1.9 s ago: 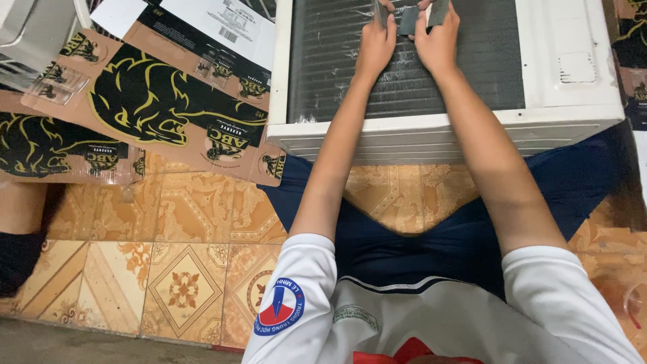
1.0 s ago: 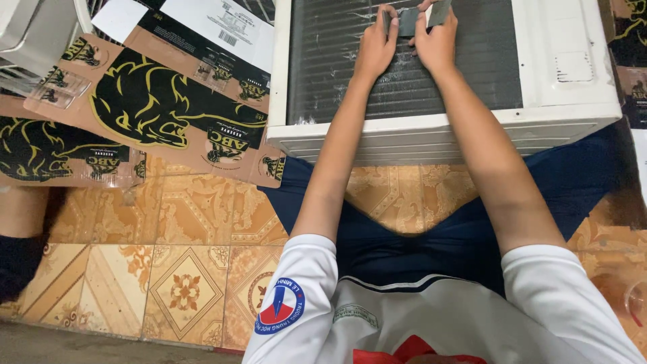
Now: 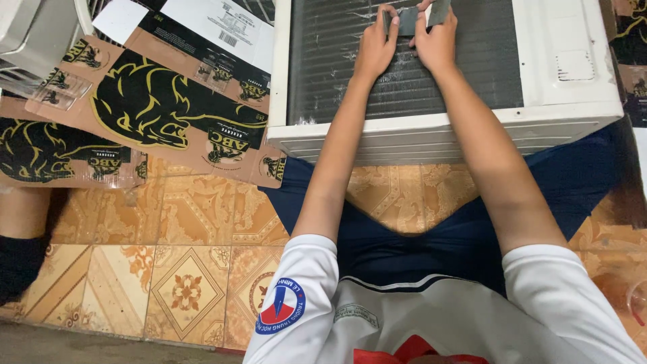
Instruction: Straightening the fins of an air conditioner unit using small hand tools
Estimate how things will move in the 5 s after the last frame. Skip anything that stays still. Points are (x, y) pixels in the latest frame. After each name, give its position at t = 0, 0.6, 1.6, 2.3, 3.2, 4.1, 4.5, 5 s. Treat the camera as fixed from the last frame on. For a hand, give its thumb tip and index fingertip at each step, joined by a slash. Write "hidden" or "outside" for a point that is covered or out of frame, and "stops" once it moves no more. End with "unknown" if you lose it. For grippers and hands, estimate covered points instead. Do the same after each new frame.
flat gray metal blade: (387, 22) (387, 22) (388, 23) (387, 23) (373, 23) (370, 24) (375, 26) (375, 24)
left hand: (396, 21)/(395, 14) (396, 21)/(394, 14) (396, 22)/(395, 14) (395, 22)/(393, 14) (378, 17)/outside (378, 13)/(382, 7) (373, 12)/(382, 8) (374, 13)/(380, 14)
right hand: (420, 16)/(423, 8) (421, 15)/(422, 8) (420, 16)/(422, 9) (418, 17)/(421, 10) (429, 7)/(420, 7) outside outside (438, 1)/outside

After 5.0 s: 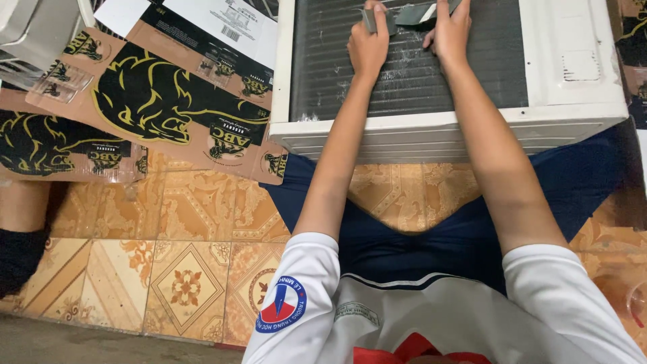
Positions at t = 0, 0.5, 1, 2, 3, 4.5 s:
flat gray metal blade with white stripe: (428, 12) (427, 11) (429, 10) (440, 26) stops
right hand: outside outside outside outside/(441, 9) outside/(442, 4) outside/(443, 3)

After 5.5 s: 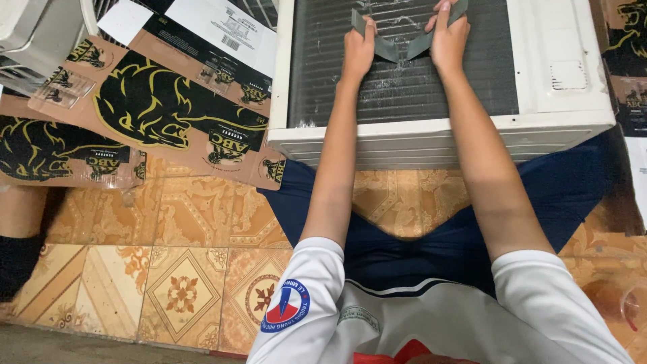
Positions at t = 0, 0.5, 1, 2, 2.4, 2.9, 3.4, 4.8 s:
flat gray metal blade with white stripe: (435, 33) (432, 31) (426, 34) (421, 33) (423, 30) (425, 28) (426, 23) (424, 31)
right hand: (446, 4)/(436, 10) (440, 4)/(436, 6) (432, 11)/(431, 10) (418, 12)/(417, 12) (422, 9)/(420, 9) (428, 9)/(423, 12) (428, 5)/(420, 19) (419, 23)/(419, 21)

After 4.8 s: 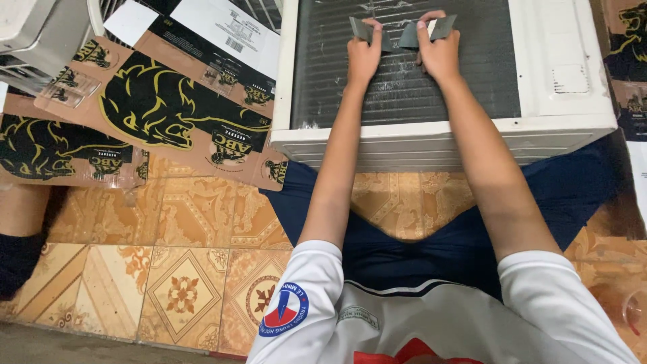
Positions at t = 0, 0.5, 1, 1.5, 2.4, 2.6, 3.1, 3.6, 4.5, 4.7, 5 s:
flat gray metal blade: (370, 35) (381, 36) (384, 36) (383, 36) (384, 36) (384, 35) (384, 31) (383, 30) stops
left hand: (378, 29)/(380, 25) (389, 34)/(391, 27) (395, 35)/(392, 24) (393, 38)/(392, 25) (392, 35)/(393, 24) (392, 34)/(394, 22) (393, 31)/(394, 20) (393, 31)/(394, 20) (392, 27)/(395, 19) (393, 26)/(396, 18) (395, 27)/(394, 24)

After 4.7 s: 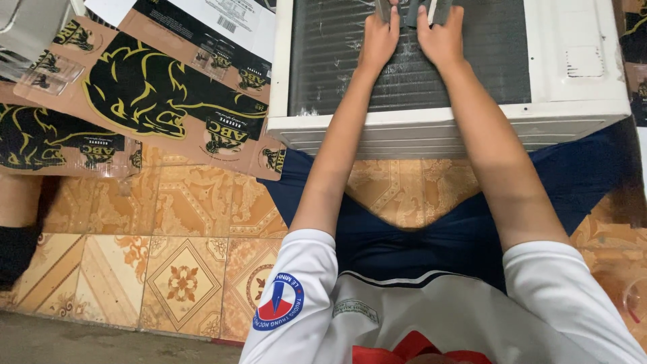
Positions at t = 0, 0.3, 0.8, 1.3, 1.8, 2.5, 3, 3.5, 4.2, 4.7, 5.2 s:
right hand: (423, 10)/(431, 7) (423, 8)/outside (422, 11)/(433, 5) (424, 6)/(422, 18) (421, 14)/(420, 2) stops

